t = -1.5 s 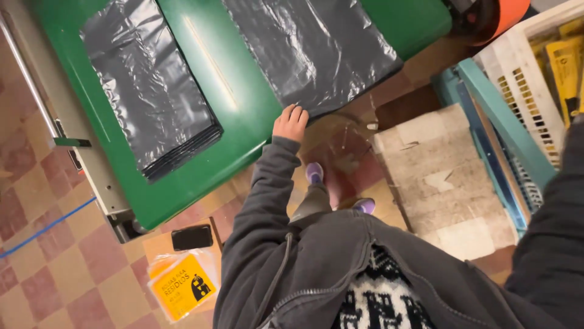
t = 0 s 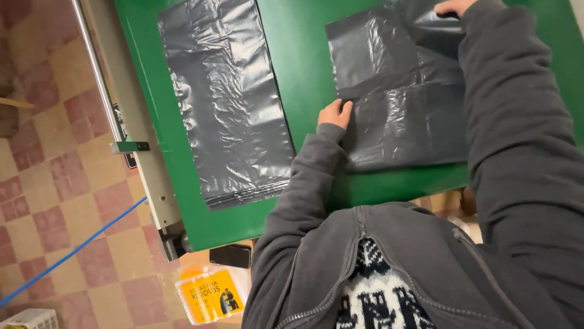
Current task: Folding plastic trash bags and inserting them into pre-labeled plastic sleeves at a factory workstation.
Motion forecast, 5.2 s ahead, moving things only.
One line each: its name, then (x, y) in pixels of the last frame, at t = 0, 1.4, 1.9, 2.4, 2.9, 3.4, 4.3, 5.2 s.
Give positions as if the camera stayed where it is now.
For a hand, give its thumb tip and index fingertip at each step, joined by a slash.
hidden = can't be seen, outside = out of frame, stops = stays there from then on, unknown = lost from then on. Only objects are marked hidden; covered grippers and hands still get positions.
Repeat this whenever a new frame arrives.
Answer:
stack of black trash bags: (401, 91) (400, 130) (430, 131) (429, 141) (419, 138) stops
stack of black trash bags: (226, 101) (226, 101) (226, 101) (226, 101) (233, 134) (242, 133) (245, 135) (268, 107)
left hand: (351, 101)/(343, 100) (367, 189)/(361, 147) (382, 116)/(391, 145) (344, 154)/(328, 144) (267, 207)/(237, 182) (255, 212)/(231, 189) (213, 217)/(206, 207) (210, 136)/(208, 136)
right hand: (438, 5)/(448, 2) (423, 135)/(440, 111) (446, 169)/(444, 164) (448, 154)/(462, 150) (289, 155)/(292, 150) (271, 157)/(285, 144) (277, 170)/(276, 149) (255, 48)/(255, 18)

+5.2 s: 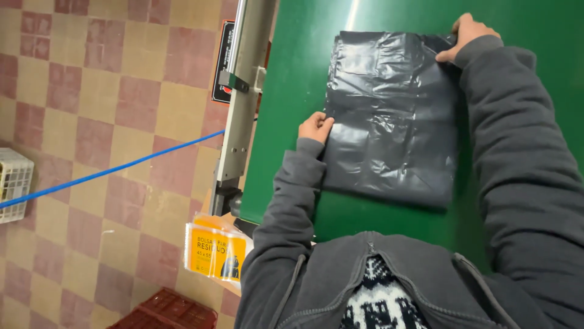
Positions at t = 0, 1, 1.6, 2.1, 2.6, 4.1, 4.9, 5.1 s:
stack of black trash bags: (391, 117) (376, 175) (378, 178) (413, 205) (416, 206) (364, 202) (422, 235) (407, 226)
yellow labeled plastic sleeve: (215, 253) (215, 253) (215, 253) (215, 253) (215, 253) (210, 250) (331, 149) (332, 147)
left hand: (332, 119)/(327, 117) (317, 120)/(314, 110) (344, 206)/(341, 165) (379, 187)/(378, 203) (391, 179)/(377, 163) (226, 251)/(226, 251) (366, 182)/(360, 172) (365, 173)/(361, 169)
right hand: (437, 58)/(459, 27) (399, 199)/(404, 181) (407, 171)/(428, 143) (400, 246)/(391, 232) (447, 223)/(457, 220) (375, 181)/(381, 176) (447, 229)/(446, 215) (431, 220)/(431, 204)

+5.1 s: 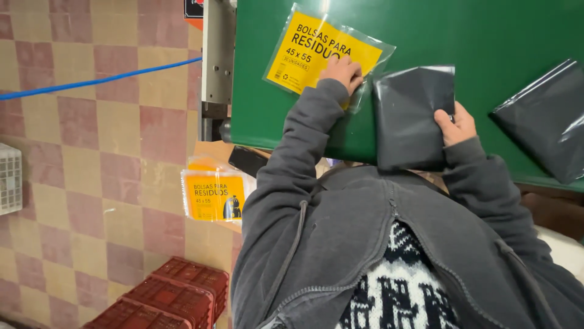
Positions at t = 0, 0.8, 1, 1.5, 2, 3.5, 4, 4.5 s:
stack of black trash bags: (413, 119) (358, 135) (350, 130) (348, 126) (350, 145) hidden hidden hidden
yellow labeled plastic sleeve: (326, 57) (325, 53) (321, 54) (320, 52) (334, 82) (305, 116) (296, 115) (296, 115)
yellow labeled plastic sleeve: (214, 196) (214, 196) (214, 196) (214, 196) (214, 196) (210, 199) (192, 161) (451, 56)
left hand: (363, 81)/(358, 76) (364, 95)/(366, 87) (319, 106)/(310, 100) (305, 104)/(300, 97) (313, 124)/(306, 120) (240, 199)/(238, 200) (222, 162)/(223, 161) (448, 94)/(452, 87)
right hand: (437, 112)/(436, 99) (363, 119)/(373, 108) (374, 93)/(377, 92) (375, 84)/(375, 88) (383, 116)/(384, 124) (390, 99)/(390, 105) unknown

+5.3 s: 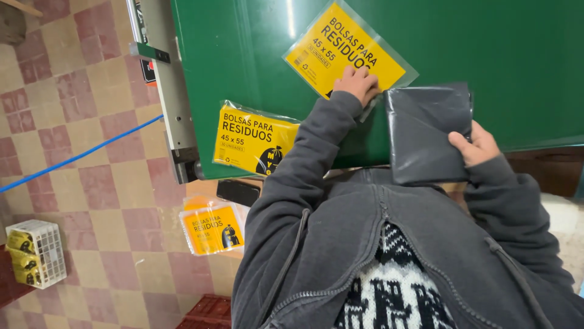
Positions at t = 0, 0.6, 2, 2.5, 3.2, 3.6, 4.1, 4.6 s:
stack of black trash bags: (431, 133) (370, 145) (258, 162) hidden hidden hidden hidden hidden
yellow labeled plastic sleeve: (257, 140) (257, 140) (257, 140) (257, 140) hidden hidden (300, 153) hidden
yellow labeled plastic sleeve: (347, 57) (344, 57) (325, 109) (238, 178) (230, 146) (230, 146) (269, 178) outside
left hand: (378, 94)/(373, 88) (386, 95)/(386, 87) (310, 136)/(305, 132) (239, 203)/(235, 201) (265, 149)/(227, 126) (264, 149)/(226, 126) (306, 192)/(276, 138) (472, 291)/(493, 276)
right hand: (452, 135)/(450, 121) (386, 137)/(385, 117) (397, 89)/(403, 102) (280, 129)/(281, 128) (295, 122)/(299, 122) (292, 129)/(297, 131) (312, 191)/(312, 186) (509, 290)/(501, 284)

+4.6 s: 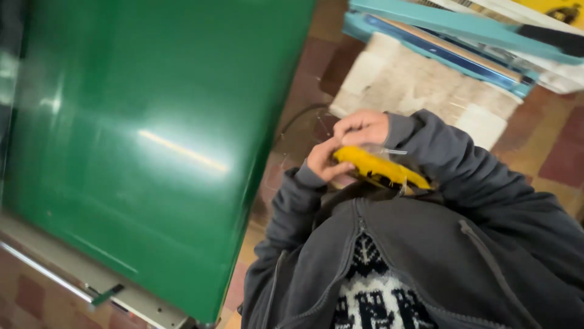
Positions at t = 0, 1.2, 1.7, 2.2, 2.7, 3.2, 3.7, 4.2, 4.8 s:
yellow labeled plastic sleeve: hidden (371, 99) (379, 94) (376, 89) (377, 82) (370, 79) (369, 83) stops
yellow labeled plastic sleeve: (379, 167) (436, 118) (447, 116) (453, 83) (468, 50) (459, 74) (453, 86) (440, 87) (440, 87)
teal heat sealer lever with black grip: (474, 29) (474, 29) (474, 29) (474, 29) outside (454, 31) (445, 38) (435, 41) (429, 53)
left hand: (352, 168)/(346, 146) (363, 37)/(359, 41) (376, 28)/(370, 32) (369, 23)/(364, 28) (376, 20)/(365, 17) (449, 101)/(461, 60) (449, 97)/(459, 63) (411, 60)/(406, 39) (406, 62)/(383, 27)
right hand: (344, 145)/(341, 147) (496, 94)/(489, 94) (510, 89)/(507, 93) (483, 67)/(514, 54) (514, 11)/outside (486, 26)/(495, 33) (479, 36)/(488, 42) (472, 41)/(482, 46) (468, 52)/(486, 51)

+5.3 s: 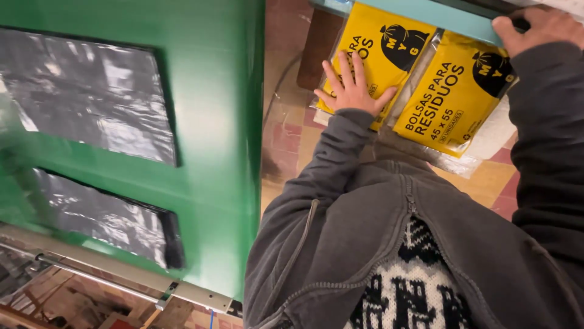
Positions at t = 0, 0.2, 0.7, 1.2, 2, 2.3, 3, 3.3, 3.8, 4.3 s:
yellow labeled plastic sleeve: (379, 62) (379, 61) (376, 67) (379, 73) (379, 67) (375, 55) (419, 78) (473, 83) outside hidden
yellow labeled plastic sleeve: (454, 94) (454, 94) (454, 94) (464, 93) (471, 86) (426, 96) (402, 113) (427, 111) outside hidden
teal heat sealer lever with black grip: (447, 16) (449, 19) (461, 16) hidden hidden (470, 22) stops
stack of black trash bags: (87, 96) (87, 96) (87, 96) (87, 96) (87, 96) (87, 96) (87, 96) (87, 96) (87, 96) (162, 206)
left hand: (395, 87)/(355, 54) (386, 97)/(344, 66) (332, 107)/(322, 97) (330, 110)/(329, 105) (339, 76)/(325, 64) (345, 64)/(340, 63) (373, 125)/(366, 98) (422, 127)/(422, 88) (339, 161)/(327, 147) (241, 187)/(225, 181)
right hand: (505, 32)/(521, 23) (506, 32)/(516, 24) (512, 36)/(522, 26) (417, 142)/(426, 126) (479, 99)/(495, 82) (443, 106)/(452, 83) (428, 133)/(472, 43) (464, 128)/(494, 80) outside unknown

